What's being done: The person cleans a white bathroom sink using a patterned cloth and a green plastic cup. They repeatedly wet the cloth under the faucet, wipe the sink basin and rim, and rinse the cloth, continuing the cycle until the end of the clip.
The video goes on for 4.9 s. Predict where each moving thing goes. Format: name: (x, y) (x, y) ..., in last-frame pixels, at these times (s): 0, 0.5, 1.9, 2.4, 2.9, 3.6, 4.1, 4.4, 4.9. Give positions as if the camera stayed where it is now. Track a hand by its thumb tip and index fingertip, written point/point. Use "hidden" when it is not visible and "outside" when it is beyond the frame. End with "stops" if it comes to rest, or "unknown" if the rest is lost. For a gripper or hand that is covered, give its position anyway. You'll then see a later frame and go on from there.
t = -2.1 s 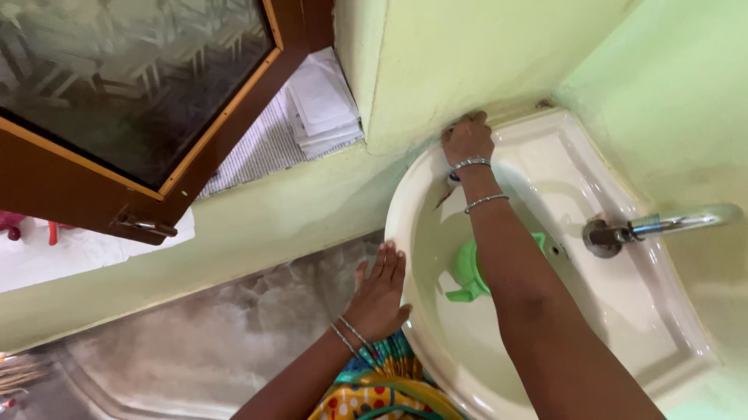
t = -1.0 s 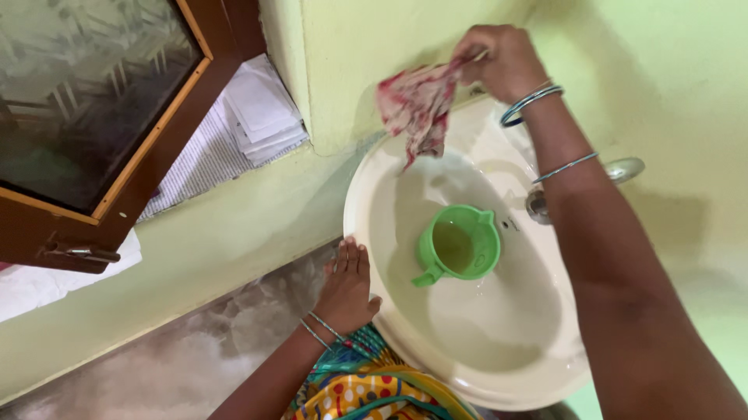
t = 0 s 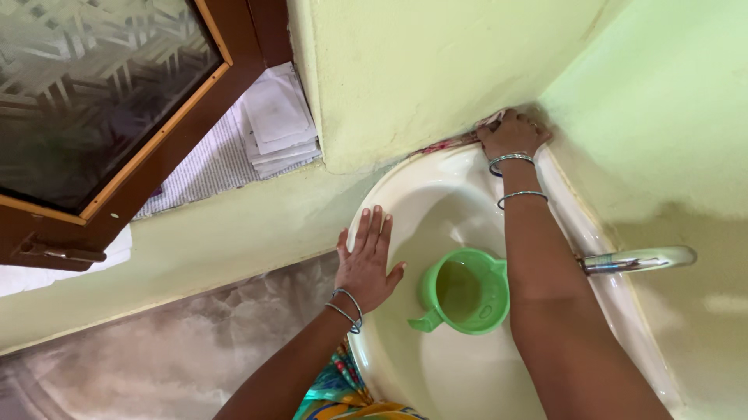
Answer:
red and white patterned cloth: (482, 128) (445, 144) (541, 169) (545, 191) (500, 164) (402, 164) (534, 134) (529, 156) (538, 209)
left hand: (402, 265)/(385, 216) (401, 272)/(385, 221) (388, 266)/(381, 221) (389, 264)/(381, 219) (391, 260)/(383, 213) (397, 259)/(372, 216) (394, 252)/(373, 212) stops
right hand: (481, 131)/(505, 120) (441, 157)/(458, 140) (510, 195)/(525, 166) (519, 195)/(541, 174) (490, 174)/(490, 157) (405, 180)/(396, 180) (519, 164)/(532, 143) (517, 183)/(529, 172) (508, 228)/(535, 215)

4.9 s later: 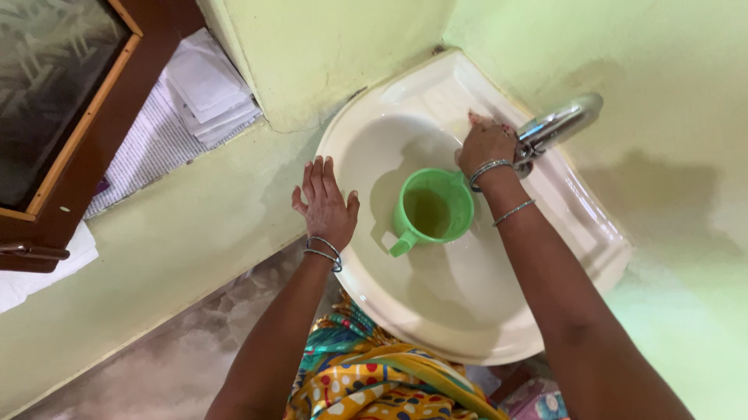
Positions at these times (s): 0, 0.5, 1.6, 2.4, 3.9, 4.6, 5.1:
red and white patterned cloth: (484, 124) (475, 98) (328, 229) (498, 318) (564, 170) (528, 191) (545, 165)
left hand: (354, 195)/(326, 159) (353, 193)/(328, 156) (298, 234)/(293, 221) (419, 287)/(425, 279) (523, 231)/(506, 196) (499, 214)/(498, 203) (522, 180)/(514, 147)
right hand: (463, 151)/(484, 131) (444, 102)/(453, 86) (339, 240)/(327, 226) (515, 322)/(504, 316) (595, 164)/(606, 149) (561, 208)/(567, 193) (530, 190)/(540, 160)

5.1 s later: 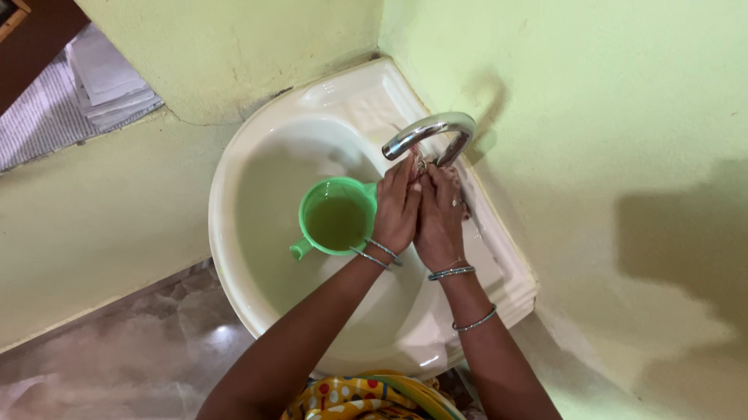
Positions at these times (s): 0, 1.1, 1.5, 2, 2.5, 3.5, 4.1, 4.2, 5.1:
red and white patterned cloth: (435, 175) (330, 109) (410, 132) (399, 144) (404, 183) (421, 198) (401, 183) (402, 182) (479, 258)
left hand: (416, 189)/(410, 155) (339, 117)/(333, 113) (399, 165)/(400, 139) (409, 196)/(401, 191) (404, 207)/(404, 194) (390, 209)/(391, 207) (403, 154)/(410, 158) (398, 160)/(408, 163) (474, 256)/(476, 251)
right hand: (418, 199)/(423, 169) (438, 224)/(437, 216) (430, 228)/(427, 218) (436, 226)/(435, 217) (440, 231)/(441, 217) (485, 187)/(493, 182) (408, 195)/(414, 156) (411, 191)/(415, 160) (473, 280)/(492, 238)

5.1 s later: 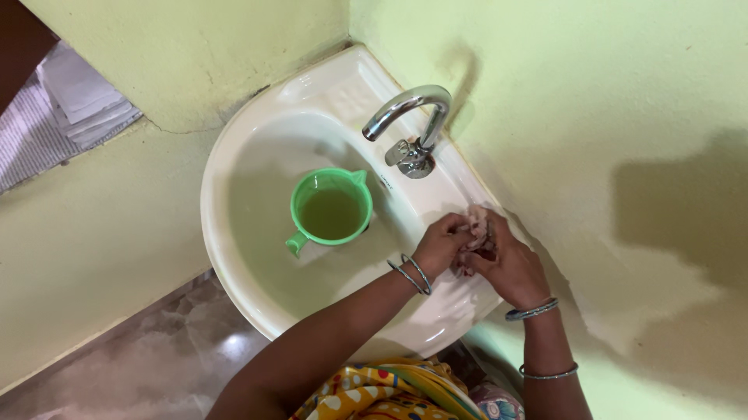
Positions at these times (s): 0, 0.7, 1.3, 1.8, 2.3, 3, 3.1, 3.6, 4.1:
red and white patterned cloth: (475, 236) (411, 183) (421, 199) (414, 181) (375, 195) (350, 137) (353, 141) (371, 69) (359, 61)
left hand: (470, 234)/(471, 229) (376, 144)/(385, 144) (395, 143)/(395, 147) (392, 176)/(393, 166) (370, 196)/(375, 174) (391, 153)/(391, 135) (396, 159)/(391, 160) (372, 100)/(388, 81) (356, 87)/(370, 70)
right hand: (469, 257)/(484, 214) (411, 176)/(412, 148) (427, 199)/(429, 178) (419, 185)/(429, 158) (397, 195)/(400, 169) (415, 232)/(406, 218) (412, 235)/(405, 222) (423, 253)/(417, 241) (422, 286)/(419, 275)

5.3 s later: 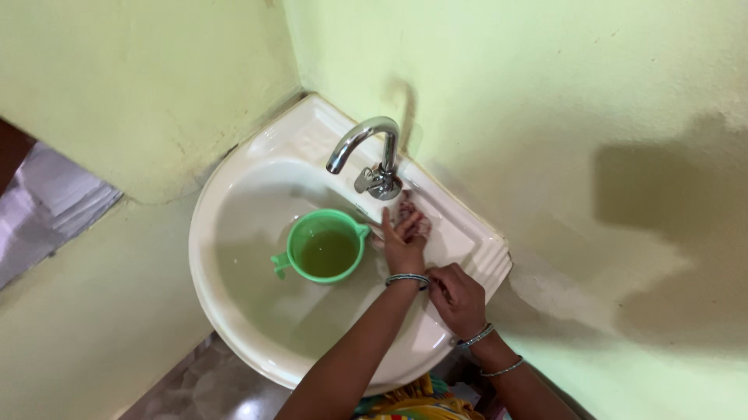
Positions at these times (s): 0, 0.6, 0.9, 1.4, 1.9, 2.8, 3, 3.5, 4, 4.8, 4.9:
red and white patterned cloth: (410, 220) (441, 233) (457, 216) (437, 227) (427, 229) (415, 248) (420, 252) (412, 252) (407, 247) (434, 167) (412, 156)
left hand: (422, 235)/(384, 208) (411, 219)/(401, 200) (438, 259)/(444, 255) (363, 193)/(364, 190) (381, 146)/(387, 148) (375, 157)/(372, 151) (369, 170)/(375, 167) (371, 164)/(375, 162) (353, 165)/(365, 161) (382, 287)/(386, 275) (372, 291)/(375, 278)
right hand: (434, 284)/(432, 273) (469, 249)/(476, 223) (488, 183)/(490, 152) (439, 162)/(435, 152) (413, 190)/(412, 174) (409, 208)/(396, 175) (410, 202)/(400, 178) (406, 208)/(400, 182) (403, 216)/(403, 184) (450, 157)/(440, 121) (435, 166)/(422, 136)

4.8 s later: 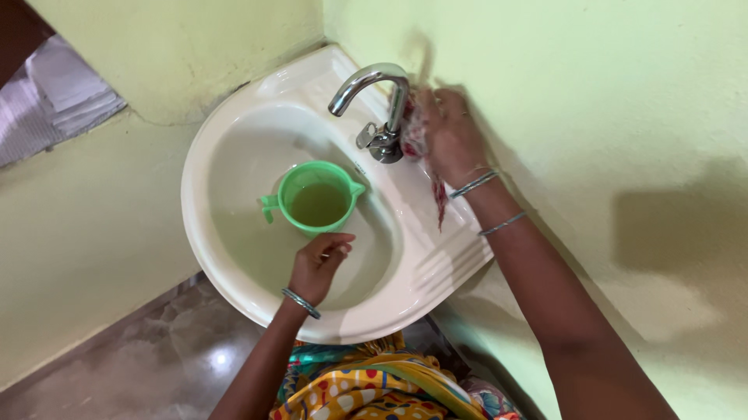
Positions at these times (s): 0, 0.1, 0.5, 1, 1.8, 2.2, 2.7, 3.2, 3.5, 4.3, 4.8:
red and white patterned cloth: (417, 138) (399, 125) (408, 134) (409, 212) (424, 199) (417, 208) (317, 291) (314, 273) (247, 202) (334, 266) (381, 234)
green plastic cup: (317, 198) (317, 198) (317, 198) (317, 198) (317, 198) (317, 198) (317, 198) (317, 198) (317, 198) (317, 198) (319, 180)
left hand: (343, 249)/(350, 238) (332, 249)/(338, 238) (316, 261)/(322, 249) (317, 266)/(322, 256) (315, 267)/(316, 259) (314, 265)/(313, 251) (274, 265)/(270, 246) (223, 283)/(204, 256) (228, 287)/(205, 262) (297, 184)/(284, 166) (301, 190)/(300, 190)
right hand: (434, 130)/(430, 92) (420, 140)/(412, 106) (418, 167)/(416, 149) (417, 259)/(411, 257) (421, 227)/(423, 180) (405, 242)/(406, 236) (338, 312)/(341, 303) (321, 292)/(297, 273) (243, 198)/(246, 178) (335, 283)/(328, 269) (377, 242)/(370, 231)

